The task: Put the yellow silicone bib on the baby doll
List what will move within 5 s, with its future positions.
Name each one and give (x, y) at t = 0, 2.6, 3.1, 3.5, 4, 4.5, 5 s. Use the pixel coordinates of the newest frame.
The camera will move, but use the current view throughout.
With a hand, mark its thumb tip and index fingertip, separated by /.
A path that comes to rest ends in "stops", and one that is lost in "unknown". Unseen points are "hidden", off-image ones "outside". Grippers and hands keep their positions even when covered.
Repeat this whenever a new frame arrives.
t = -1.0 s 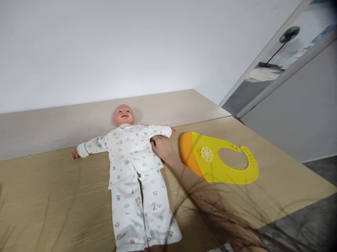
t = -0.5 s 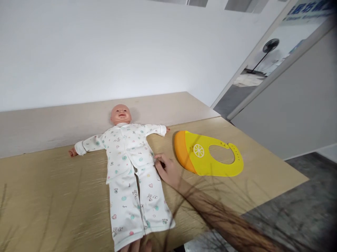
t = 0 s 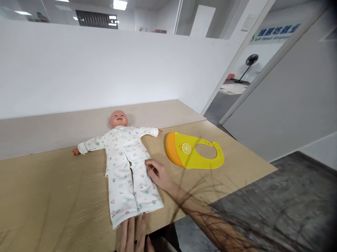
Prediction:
yellow silicone bib with orange pocket: (186, 149) (186, 149) (186, 147) (186, 145) (151, 151) (126, 134) (122, 131)

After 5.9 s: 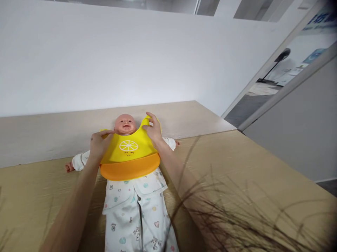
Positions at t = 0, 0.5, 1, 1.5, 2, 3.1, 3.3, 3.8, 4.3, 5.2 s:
yellow silicone bib with orange pocket: (129, 149) (129, 150) (130, 151) (130, 153) (129, 154) (130, 155) (130, 154) (132, 154) stops
left hand: (113, 136)/(115, 134) (116, 137)/(115, 131) (115, 135)/(109, 131) (110, 134)/(118, 133) (106, 134)/(116, 131) (107, 135)/(112, 133) (107, 135)/(113, 133) (108, 136)/(113, 134) (108, 134)/(115, 129) (115, 139)/(118, 132)
right hand: (144, 127)/(146, 114) (139, 130)/(142, 122) (137, 132)/(140, 125) (137, 130)/(139, 120) (137, 123)/(141, 116) (140, 131)/(136, 127) (137, 131)/(134, 127) (134, 127)/(130, 129) (131, 129)/(129, 128) (131, 131)/(129, 128)

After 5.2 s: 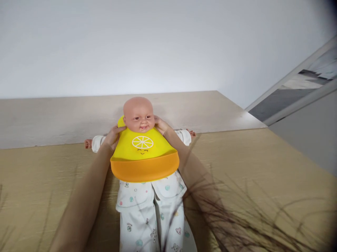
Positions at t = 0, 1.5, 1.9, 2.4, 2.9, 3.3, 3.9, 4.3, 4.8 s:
left hand: (128, 129)/(130, 121) (124, 127)/(121, 114) (125, 128)/(121, 115) (124, 122)/(123, 123) (127, 124)/(126, 124) (127, 122)/(127, 122) (124, 123)/(124, 122) (125, 122)/(124, 124) unknown

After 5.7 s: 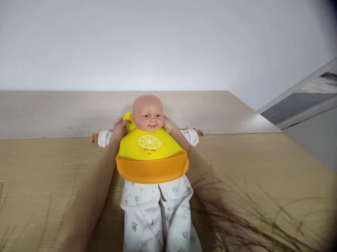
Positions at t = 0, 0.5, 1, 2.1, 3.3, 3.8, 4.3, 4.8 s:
left hand: (131, 121)/(129, 117) (133, 119)/(129, 116) (132, 117)/(130, 119) (130, 118)/(130, 120) (131, 119)/(135, 121) (131, 121)/(131, 127) (135, 128)/(129, 131) (135, 130)/(127, 134)
right hand: (148, 116)/(145, 117) (149, 119)/(147, 118) (149, 117)/(146, 117) (151, 117)/(151, 117) (152, 119)/(151, 118) stops

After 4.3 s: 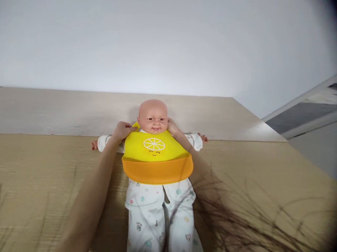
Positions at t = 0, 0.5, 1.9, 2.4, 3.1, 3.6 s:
yellow silicone bib with orange pocket: (154, 150) (155, 151) (155, 150) (154, 150) (150, 149) (143, 145)
baby doll in white pajamas: (160, 186) (160, 186) (160, 188) (159, 187) (154, 187) (149, 181)
left hand: (139, 129)/(133, 132) (139, 132)/(131, 135) (136, 123)/(134, 124) (137, 122)/(134, 115) (138, 123)/(137, 120) (133, 120)/(130, 119)

